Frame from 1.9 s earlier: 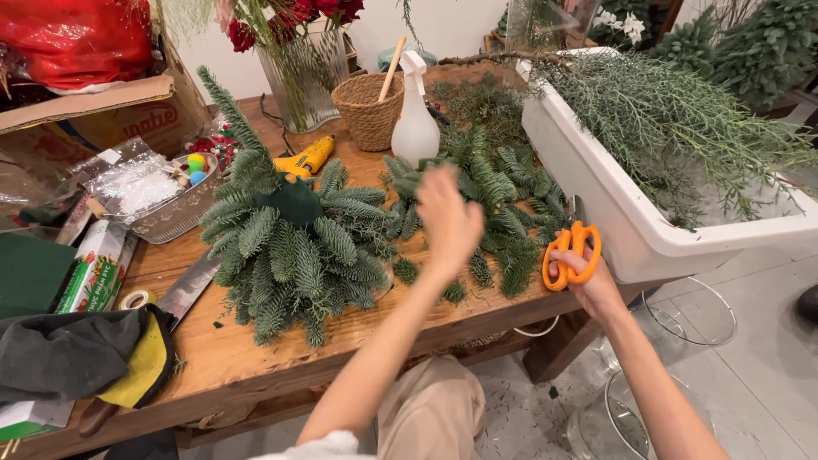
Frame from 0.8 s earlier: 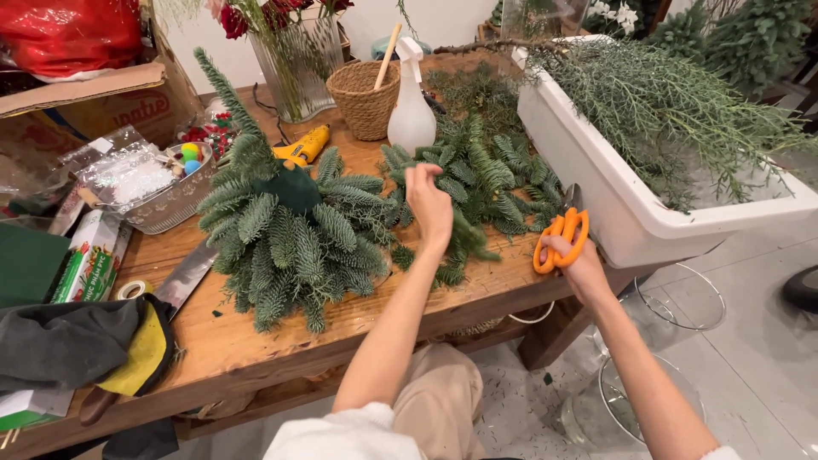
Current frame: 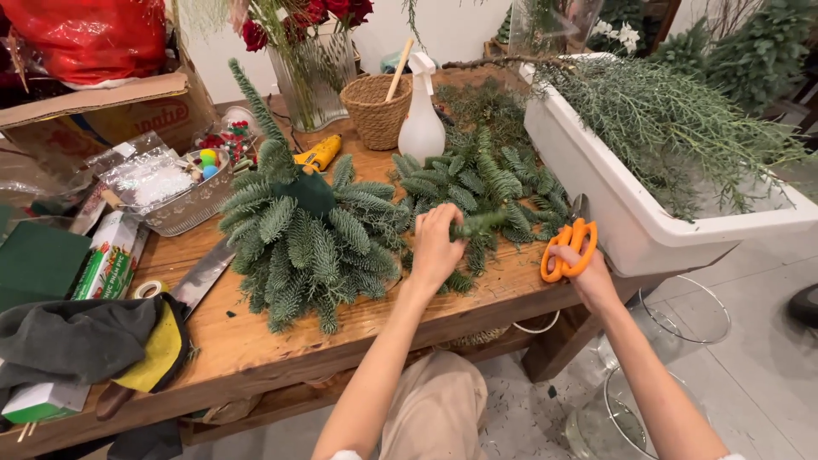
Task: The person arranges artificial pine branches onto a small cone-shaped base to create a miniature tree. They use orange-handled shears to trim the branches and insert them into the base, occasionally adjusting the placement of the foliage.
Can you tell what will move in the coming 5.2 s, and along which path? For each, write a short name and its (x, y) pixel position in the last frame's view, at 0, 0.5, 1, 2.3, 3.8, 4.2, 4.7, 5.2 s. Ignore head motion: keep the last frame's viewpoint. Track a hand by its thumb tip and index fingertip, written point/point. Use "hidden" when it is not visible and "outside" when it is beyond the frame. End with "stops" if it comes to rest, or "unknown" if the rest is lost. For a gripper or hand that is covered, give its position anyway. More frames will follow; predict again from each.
orange-handled shears: (570, 243) (549, 243) (575, 231) (560, 245) (545, 255) (548, 245) (733, 145) outside
bushy green fir sprig: (482, 225) (501, 224) (516, 218) (513, 226) (354, 232) (381, 207) (623, 185) (692, 144)
left hand: (465, 236)/(460, 230) (475, 217)/(481, 232) (449, 227)/(442, 191) (485, 224)/(468, 211) (318, 200)/(312, 202) (359, 194)/(346, 188) (642, 159)/(650, 128) (683, 114)/(641, 94)
right hand: (549, 246)/(558, 229) (517, 238)/(532, 219) (537, 232)/(563, 206) (521, 245)/(544, 218) (517, 254)/(523, 233) (520, 241)/(518, 225) (670, 144)/(699, 125) (782, 135)/(774, 135)

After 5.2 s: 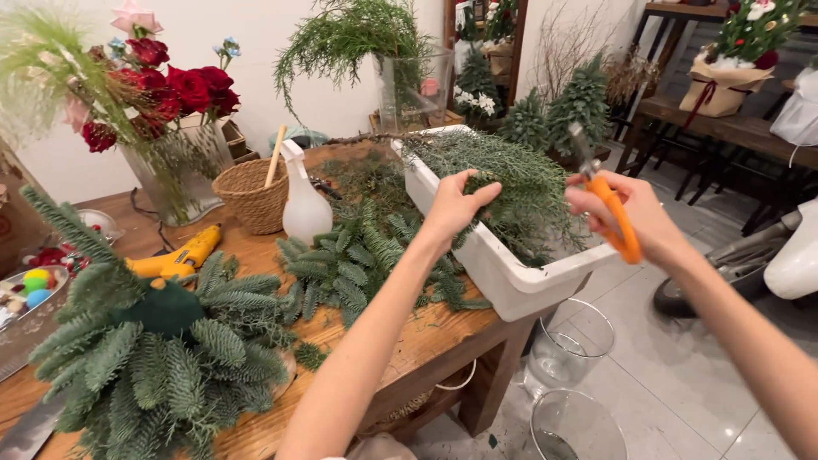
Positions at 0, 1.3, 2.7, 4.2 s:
orange-handled shears: (606, 204) (610, 224) (602, 233) (583, 239)
bushy green fir sprig: (518, 204) (517, 201) (515, 210) (508, 230)
left hand: (500, 184)/(472, 168) (491, 187)/(500, 179) (496, 199)/(505, 195) (486, 226)/(472, 218)
right hand: (569, 195)/(567, 194) (574, 231)/(606, 230) (560, 241)/(587, 248) (545, 259)/(582, 244)

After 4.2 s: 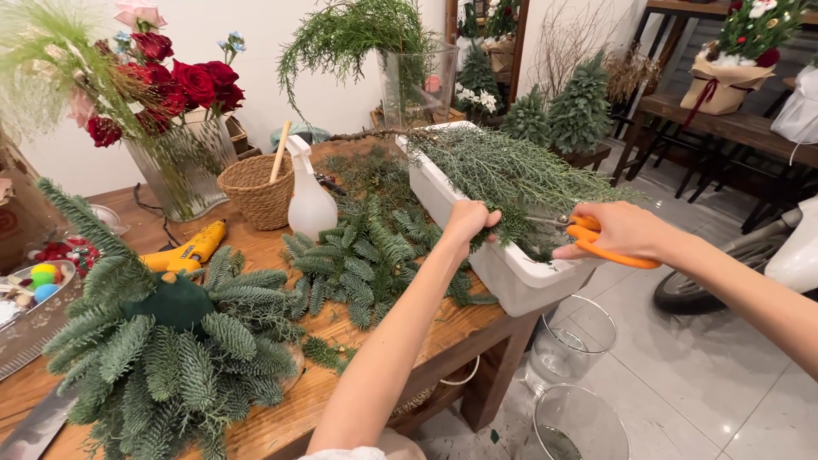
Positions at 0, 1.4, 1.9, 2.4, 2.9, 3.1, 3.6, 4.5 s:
orange-handled shears: (591, 235) (603, 238) (440, 279) (390, 314) stops
bushy green fir sprig: (514, 226) (509, 212) (355, 278) (245, 327) (279, 287) (264, 290) (259, 292) (256, 300)
left hand: (492, 222)/(478, 214) (495, 207)/(471, 206) (340, 297)/(328, 294) (229, 347)/(233, 350) (236, 410)/(203, 365) outside (123, 324)/(102, 283) (148, 307)/(132, 285)
right hand: (552, 256)/(590, 240) (569, 260)/(581, 240) (423, 304)/(426, 268) (282, 293)/(293, 311) (259, 284)/(292, 279) (232, 293)/(260, 279) (230, 295)/(281, 262) (220, 295)/(285, 262)

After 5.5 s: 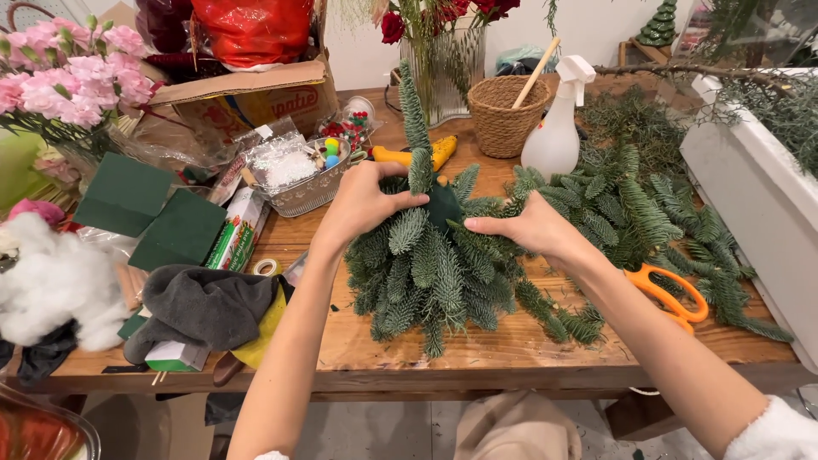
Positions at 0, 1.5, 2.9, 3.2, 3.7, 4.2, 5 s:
bushy green fir sprig: (486, 236) (476, 221) (459, 233) (455, 233) (450, 234) (449, 231) (477, 233)
left hand: (427, 199)/(414, 178) (425, 198)/(417, 174) (423, 196)/(415, 170) (424, 196)/(417, 169) (423, 198)/(415, 170) (423, 199)/(415, 171) (344, 215)/(333, 191)
right hand: (463, 225)/(531, 202) (438, 216)/(459, 226) (475, 255)/(466, 233) (464, 253)/(462, 230) (461, 245)/(456, 236) (457, 244)/(451, 231) (529, 252)/(505, 235)

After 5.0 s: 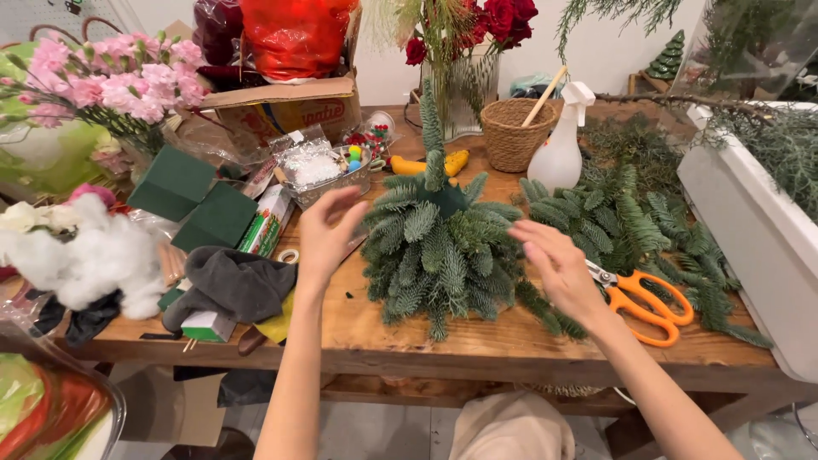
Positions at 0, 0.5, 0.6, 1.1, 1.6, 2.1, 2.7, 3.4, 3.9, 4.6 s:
orange-handled shears: (639, 300) (639, 300) (639, 300) (639, 300) (639, 300) (639, 300) (639, 300) (639, 300) (626, 298) (699, 293)
long blue-green fir branch: hidden hidden hidden hidden hidden hidden hidden hidden (578, 223) (602, 219)
left hand: (370, 203)/(361, 184) (347, 252)/(353, 257) (342, 246)/(351, 252) (345, 232)/(358, 241) (354, 253)/(368, 259) (408, 344)/(406, 339) (326, 268)/(344, 268) (354, 298)/(355, 306) (392, 320)/(391, 309) (582, 242)/(577, 225)
right hand: (527, 244)/(507, 231) (542, 293)/(530, 286) (541, 286)/(535, 282) (543, 269)/(545, 269) (554, 248)/(562, 246) (558, 203)/(517, 206) (585, 286)/(568, 283) (548, 220)/(550, 228) (636, 307)/(643, 285) (683, 307)/(703, 276)

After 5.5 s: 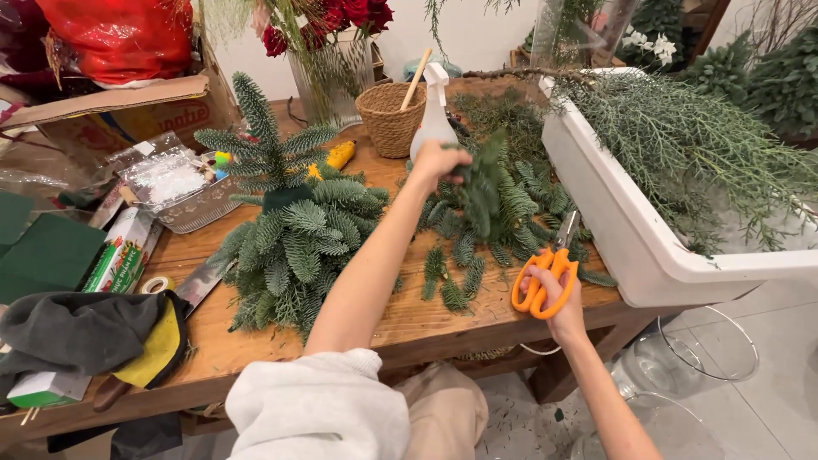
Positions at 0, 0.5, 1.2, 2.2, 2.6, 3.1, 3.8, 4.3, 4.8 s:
orange-handled shears: (550, 275) (550, 275) (551, 276) (549, 278) (529, 260) (497, 232) (507, 236) (548, 267) (698, 215)
long blue-green fir branch: (482, 185) (478, 171) (453, 195) (476, 113) (475, 142) (482, 158) (482, 182) (487, 224) (487, 224)
small fir tip cutting: hidden hidden hidden hidden hidden hidden (442, 181) (449, 191) (561, 157)
left hand: (472, 161)/(459, 155) (462, 133)/(433, 128) (429, 158)/(414, 158) (444, 130)/(438, 125) (452, 165)/(437, 167) (463, 194)/(448, 184) (456, 209)/(450, 198) (464, 191)/(454, 183) (547, 158)/(551, 159)
right hand: (533, 268)/(541, 253) (533, 266)/(541, 253) (534, 268)/(541, 255) (533, 267)/(540, 255) (505, 255)/(519, 237) (469, 236)/(488, 216) (482, 244)/(490, 223) (517, 260)/(535, 282) (634, 228)/(665, 200)

